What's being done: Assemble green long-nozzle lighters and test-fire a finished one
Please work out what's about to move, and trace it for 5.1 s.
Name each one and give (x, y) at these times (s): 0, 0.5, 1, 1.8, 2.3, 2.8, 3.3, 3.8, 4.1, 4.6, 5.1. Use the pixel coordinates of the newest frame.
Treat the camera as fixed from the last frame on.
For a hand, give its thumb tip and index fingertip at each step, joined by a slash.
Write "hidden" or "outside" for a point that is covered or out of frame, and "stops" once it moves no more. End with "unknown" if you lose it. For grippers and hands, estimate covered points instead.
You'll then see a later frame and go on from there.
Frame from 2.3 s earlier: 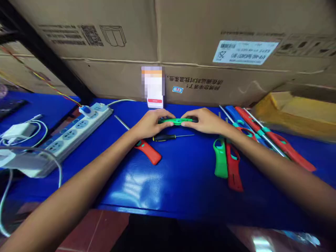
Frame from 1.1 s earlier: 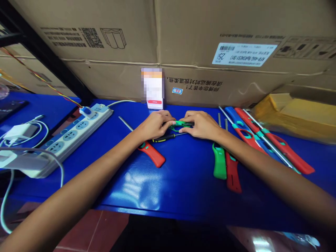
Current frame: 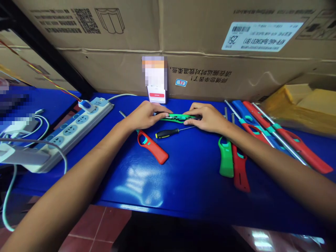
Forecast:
left hand: (169, 115)/(174, 115) (171, 120)/(174, 117) (170, 120)/(171, 118) (171, 117)/(174, 116) (171, 119)/(173, 116) (172, 119)/(171, 115) (173, 118)/(171, 116) (176, 119)/(171, 116) (175, 118)/(172, 116) (175, 119)/(172, 114) (179, 121)/(173, 117)

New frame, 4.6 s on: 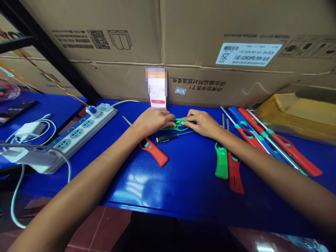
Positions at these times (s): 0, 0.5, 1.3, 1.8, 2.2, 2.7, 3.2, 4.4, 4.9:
right hand: (181, 124)/(177, 123) (180, 126)/(177, 123) (181, 125)/(178, 124) (181, 125)/(178, 124) (182, 124)/(185, 119) (181, 125)/(182, 122) (183, 124)/(185, 124) (181, 124)/(178, 124) (181, 124)/(180, 120)

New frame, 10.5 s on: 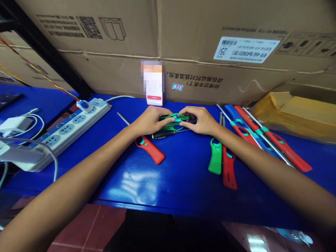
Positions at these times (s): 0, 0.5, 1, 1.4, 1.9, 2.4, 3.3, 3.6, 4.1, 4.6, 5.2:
left hand: (176, 119)/(172, 123) (177, 120)/(174, 122) (176, 120)/(173, 123) (175, 119)/(172, 122) (176, 119)/(173, 122) (177, 121)/(174, 122) (175, 122)/(175, 122) (175, 121)/(175, 121) (176, 118)/(175, 114) (173, 117)/(161, 86) (176, 117)/(171, 117)
right hand: (180, 123)/(179, 119) (180, 122)/(178, 120) (180, 121)/(178, 120) (179, 122)/(178, 118) (179, 122)/(176, 121) (180, 121)/(174, 123) (181, 122)/(175, 123) (179, 122)/(174, 121) (179, 120)/(174, 119) stops

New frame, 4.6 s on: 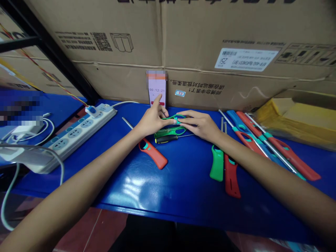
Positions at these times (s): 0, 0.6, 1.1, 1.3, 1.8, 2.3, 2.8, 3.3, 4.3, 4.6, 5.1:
left hand: (176, 122)/(165, 93) (178, 122)/(174, 123) (179, 124)/(177, 125) (178, 126)/(176, 125) (178, 126)/(176, 126) (178, 127)/(176, 126) (178, 125)/(176, 126) (176, 125)/(179, 122) stops
right hand: (181, 125)/(175, 123) (182, 125)/(175, 124) (181, 125)/(181, 120) (181, 128)/(183, 117) (181, 127)/(180, 125) (181, 127)/(179, 122) (182, 126)/(180, 125) (182, 126)/(179, 126) (185, 125)/(184, 126) stops

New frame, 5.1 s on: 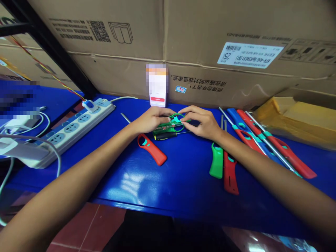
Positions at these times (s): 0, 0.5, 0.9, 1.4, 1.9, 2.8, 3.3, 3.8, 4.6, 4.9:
left hand: (172, 122)/(179, 120) (172, 123)/(179, 119) (172, 122)/(179, 119) (173, 121)/(181, 118) (170, 122)/(182, 117) (170, 122)/(181, 117) (172, 121)/(182, 116) (172, 121)/(182, 118) (177, 124)/(175, 123) (175, 124)/(172, 123)
right hand: (183, 122)/(182, 124) (183, 123)/(179, 125) (182, 122)/(180, 123) (183, 122)/(181, 123) (183, 120)/(180, 122) (184, 120)/(183, 123) (183, 120)/(180, 121) (183, 121)/(174, 119) (181, 124)/(181, 116) (182, 123)/(180, 117)

